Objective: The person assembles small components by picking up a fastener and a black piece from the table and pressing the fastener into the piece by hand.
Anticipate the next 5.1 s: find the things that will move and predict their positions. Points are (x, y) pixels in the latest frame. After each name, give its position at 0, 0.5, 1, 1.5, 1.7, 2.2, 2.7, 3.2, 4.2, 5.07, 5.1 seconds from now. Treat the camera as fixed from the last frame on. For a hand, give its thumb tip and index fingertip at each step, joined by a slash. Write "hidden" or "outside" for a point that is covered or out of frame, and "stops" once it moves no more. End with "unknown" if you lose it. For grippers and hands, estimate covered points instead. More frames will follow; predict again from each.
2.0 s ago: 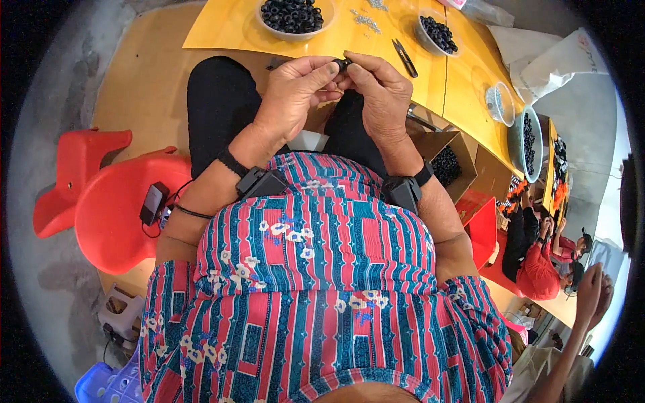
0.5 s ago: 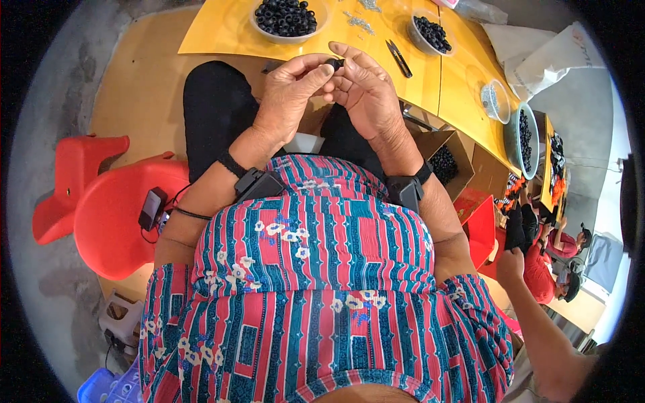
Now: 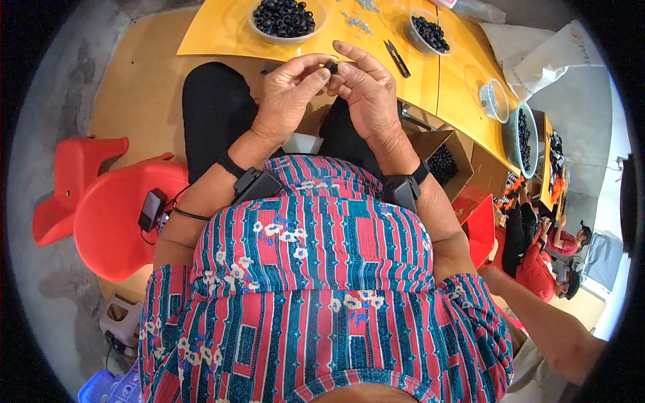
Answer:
small black plastic piece: (332, 68) (331, 72) (336, 73) (335, 68) (335, 69) (337, 71) (332, 71) (324, 74) (345, 79) (342, 85) (342, 85)
left hand: (324, 69)/(330, 58) (334, 79)/(342, 66) (323, 70)/(336, 59) (331, 76)/(332, 68) (332, 77)/(331, 70) (334, 79)/(333, 70) (329, 77)/(331, 70) (321, 77)/(323, 70) (344, 90)/(345, 62) (353, 93)/(357, 75) (352, 92)/(357, 75)
right hand: (345, 64)/(336, 49) (332, 82)/(332, 63) (340, 78)/(339, 68) (347, 67)/(341, 64) (348, 66)/(341, 65) (351, 68)/(343, 63) (344, 70)/(337, 68) (338, 71)/(330, 69) (346, 88)/(360, 50) (345, 95)/(348, 65) (345, 94)/(348, 65)

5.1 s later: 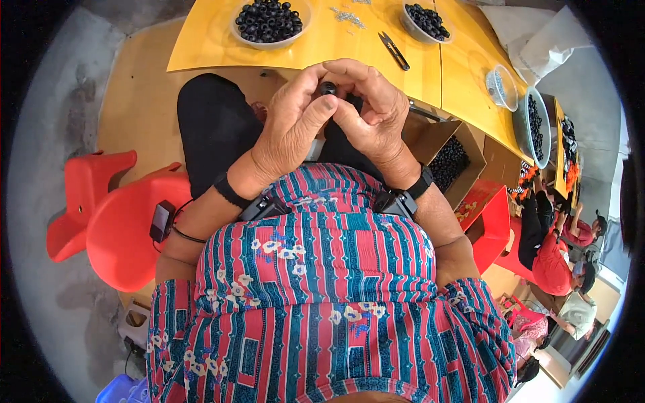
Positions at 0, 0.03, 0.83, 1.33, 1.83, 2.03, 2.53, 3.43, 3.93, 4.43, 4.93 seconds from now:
small black plastic piece: (328, 89) (328, 89) (331, 79) (326, 72) (323, 77) (323, 81) (324, 76) (325, 83) (323, 74) stops
left hand: (338, 97)/(344, 76) (337, 96)/(344, 76) (322, 83)/(322, 74) (317, 78)/(320, 74) (315, 77)/(320, 76) (313, 77)/(318, 75) (307, 72)/(320, 76) (313, 81)/(323, 84) (319, 81)/(322, 74) (315, 75)/(325, 73) (316, 76)/(324, 74)
right hand: (333, 99)/(332, 65) (333, 98)/(332, 66) (349, 72)/(333, 62) (344, 68)/(327, 69) (334, 68)/(328, 71) (330, 69)/(327, 72) (336, 65)/(332, 73) (332, 77)/(329, 78) (334, 75)/(328, 72) stops

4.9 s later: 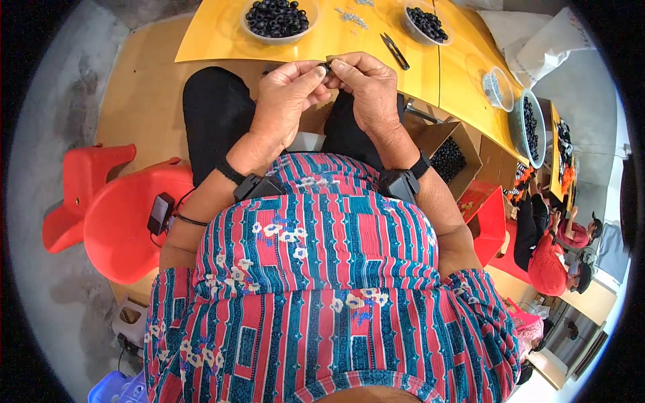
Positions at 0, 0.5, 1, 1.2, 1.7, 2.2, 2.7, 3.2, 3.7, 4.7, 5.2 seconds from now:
right hand: (335, 65)/(331, 63) (338, 68)/(332, 65) (338, 68)/(332, 65) (339, 68)/(333, 66) (339, 72)/(336, 66) (338, 72)/(343, 68) (339, 71)/(338, 72) (344, 63)/(323, 79) (345, 60)/(328, 77) (349, 64)/(333, 79) (349, 64)/(332, 81)

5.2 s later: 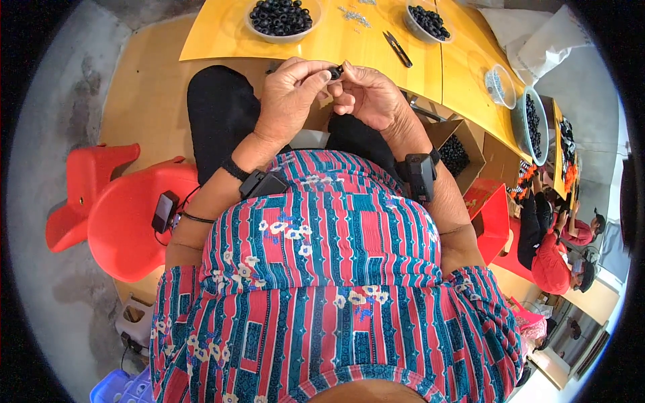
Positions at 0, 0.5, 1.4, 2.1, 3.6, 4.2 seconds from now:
right hand: (351, 62)/(335, 79) (343, 69)/(340, 74) (343, 66)/(339, 64) (344, 60)/(328, 75) (341, 66)/(332, 65) (342, 60)/(325, 77)

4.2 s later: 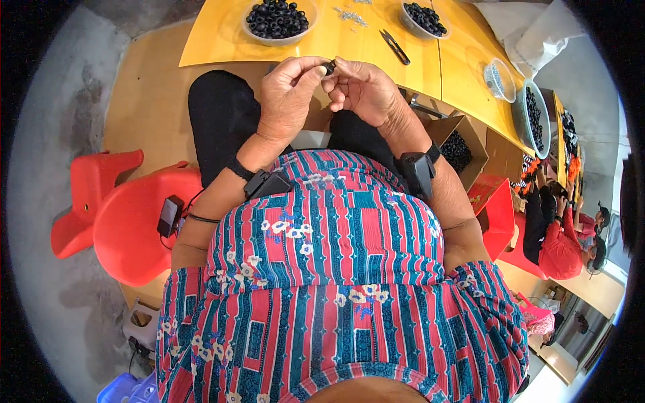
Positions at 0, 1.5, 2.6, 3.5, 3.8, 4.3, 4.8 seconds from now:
right hand: (342, 58)/(326, 75) (325, 81)/(329, 64) (323, 87)/(326, 66) (328, 84)/(324, 67) (331, 76)/(330, 65) (340, 62)/(332, 64) (341, 58)/(335, 63)

